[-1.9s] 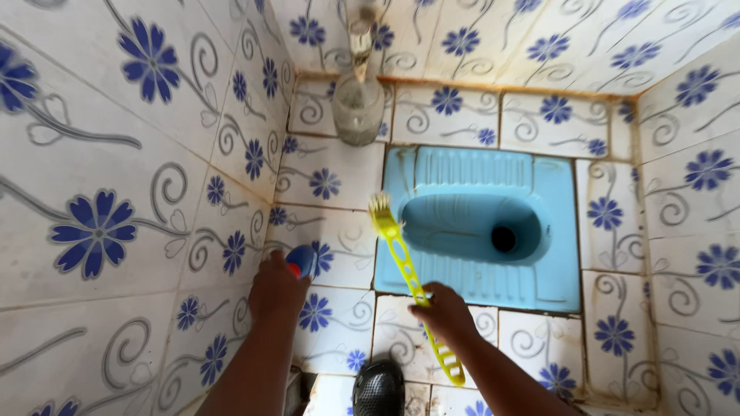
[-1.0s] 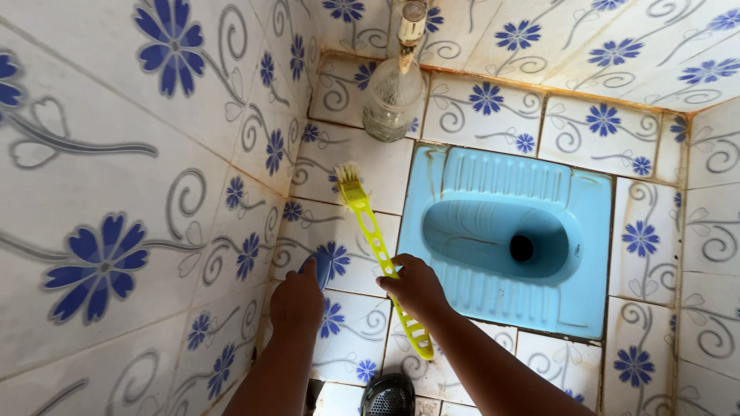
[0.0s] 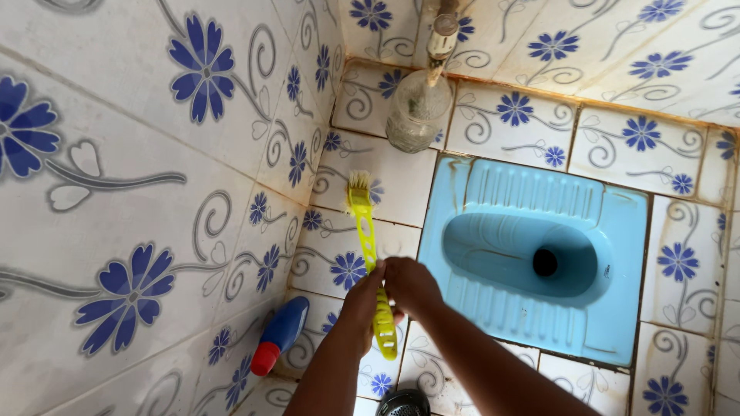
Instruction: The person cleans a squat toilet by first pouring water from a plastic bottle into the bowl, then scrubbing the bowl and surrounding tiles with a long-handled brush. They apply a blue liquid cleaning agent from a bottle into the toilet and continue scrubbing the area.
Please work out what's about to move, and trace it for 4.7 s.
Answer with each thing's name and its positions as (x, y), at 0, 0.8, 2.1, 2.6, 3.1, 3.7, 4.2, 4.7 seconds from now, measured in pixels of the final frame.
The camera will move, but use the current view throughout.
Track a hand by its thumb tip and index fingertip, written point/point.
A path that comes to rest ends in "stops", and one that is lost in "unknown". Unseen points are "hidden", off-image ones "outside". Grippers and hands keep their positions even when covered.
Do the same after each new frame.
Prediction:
yellow long-handled toilet brush: (371, 263) (380, 245) (384, 260) (418, 391) outside outside outside outside
large clear plastic jug: (417, 112) (408, 116) (514, 335) outside outside hidden hidden outside
left hand: (379, 267)/(395, 278) (386, 247)/(404, 252) (402, 259)/(402, 268) (435, 396)/(433, 407) outside outside outside outside
right hand: (383, 268)/(379, 273) (414, 153)/(421, 118) (504, 322)/(512, 323) outside outside outside outside outside

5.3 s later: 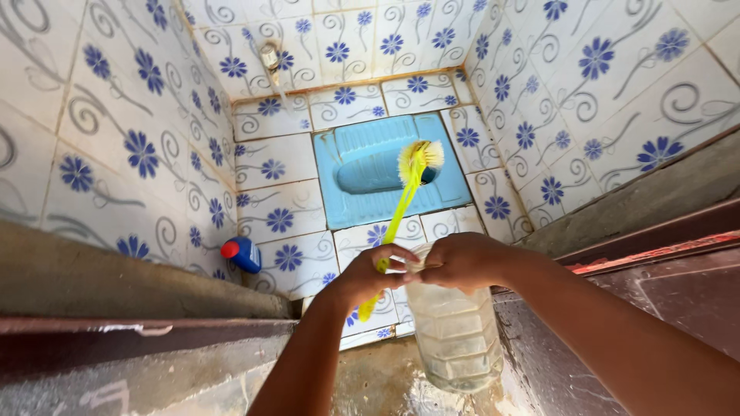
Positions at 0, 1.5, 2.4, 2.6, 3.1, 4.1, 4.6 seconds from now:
yellow long-handled toilet brush: (393, 229) (447, 180) (382, 165) (345, 188) (339, 158) (332, 139) (313, 145)
large clear plastic jug: (452, 324) (421, 296) (434, 217) (444, 219) (437, 170) (511, 160) (440, 146)
left hand: (413, 282)/(415, 266) (457, 251)/(436, 224) (391, 192)/(386, 176) (347, 199)/(335, 192) (349, 149)/(353, 156) (332, 135)/(337, 142) (312, 138)/(319, 145)
right hand: (420, 280)/(446, 285) (417, 233)/(411, 241) (405, 172)/(431, 193) (400, 172)/(432, 188) (371, 126)/(384, 131) (472, 100)/(495, 111) (358, 103)/(403, 104)

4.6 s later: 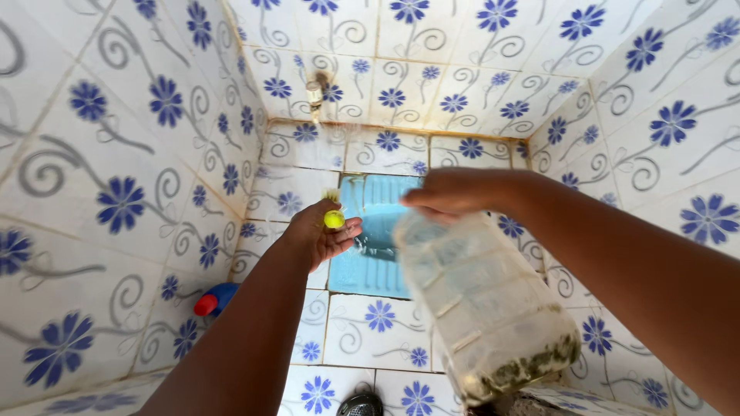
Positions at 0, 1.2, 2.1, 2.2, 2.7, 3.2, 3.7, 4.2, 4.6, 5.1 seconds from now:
yellow long-handled toilet brush: (333, 211) (304, 175) (301, 142) (300, 142) (287, 154) stops
large clear plastic jug: (486, 303) (358, 209) (345, 132) (344, 129) (343, 141) stops
round tap knob: (313, 88) (313, 88) (313, 88) (313, 88) (318, 71) (324, 76) (315, 68) (319, 69) (321, 71) (328, 68)
left hand: (334, 206)/(341, 211) (297, 166)/(311, 173) (298, 128)/(307, 139) (296, 130)/(306, 141) (283, 144)/(293, 154) stops
right hand: (397, 199)/(453, 217) (354, 191)/(361, 192) (352, 140)/(357, 141) (352, 141)/(358, 143) (332, 105)/(326, 93) (327, 74)/(332, 71) (319, 85)/(322, 65) (331, 93)/(336, 70) (325, 83)/(338, 69) (332, 66)/(349, 82)

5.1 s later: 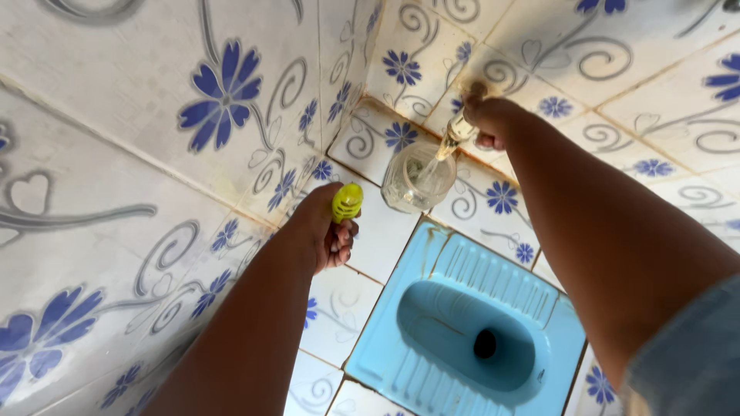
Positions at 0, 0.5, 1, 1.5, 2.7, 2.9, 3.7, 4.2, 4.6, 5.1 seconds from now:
yellow long-handled toilet brush: (345, 206) (356, 208) (357, 215) (361, 246) outside outside outside outside outside outside
blue cleaner bottle with red cap: (195, 373) (195, 373) (195, 373) (195, 373) (195, 373) (195, 373) (184, 372) (194, 368) outside outside
round tap knob: (474, 113) (458, 114) (456, 116) (456, 136) (456, 136) (456, 136) hidden hidden hidden hidden
left hand: (343, 191)/(353, 214) (352, 192)/(355, 218) (354, 197)/(353, 223) (374, 232)/(377, 248) outside outside (157, 391)/(149, 362) (172, 379)/(171, 351) outside outside
right hand: (466, 98)/(471, 129) (439, 133)/(454, 111) (434, 126)/(465, 115) (441, 196)/(452, 198) outside outside outside outside outside outside

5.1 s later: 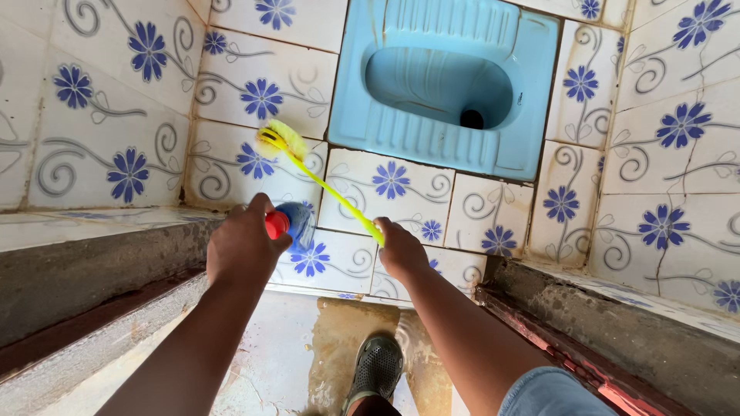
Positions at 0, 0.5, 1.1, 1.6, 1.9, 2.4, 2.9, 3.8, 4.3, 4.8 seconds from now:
yellow long-handled toilet brush: (330, 190) (336, 201) (331, 299) outside outside outside outside outside stops
blue cleaner bottle with red cap: (291, 224) (291, 241) (266, 324) outside outside outside outside outside outside outside
left hand: (288, 240)/(267, 216) (284, 261)/(265, 235) (261, 354)/(240, 328) outside outside outside outside outside outside unknown
right hand: (385, 251)/(377, 222) (382, 258)/(389, 237) (356, 309)/(355, 269) outside outside outside (195, 393)/(205, 361) outside outside outside

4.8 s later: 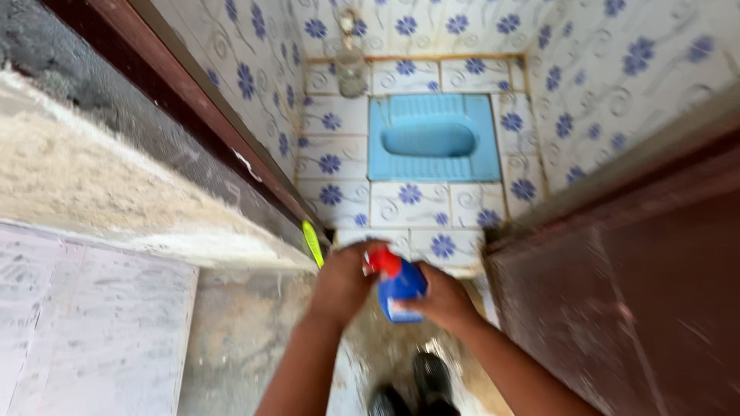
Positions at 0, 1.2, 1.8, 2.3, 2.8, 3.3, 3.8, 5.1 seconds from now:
blue cleaner bottle with red cap: (399, 287) (439, 247) (724, 196) (651, 178) (590, 171) (575, 173) (570, 184) (538, 208)
left hand: (383, 277)/(391, 244) (362, 98)/outside unknown
right hand: (393, 305)/(401, 275) (415, 306)/(432, 159) (605, 258)/(664, 74) (557, 240)/(632, 77) (531, 221)/(596, 60) (541, 236)/(593, 77) (537, 229)/(583, 88) (513, 256)/(554, 127)

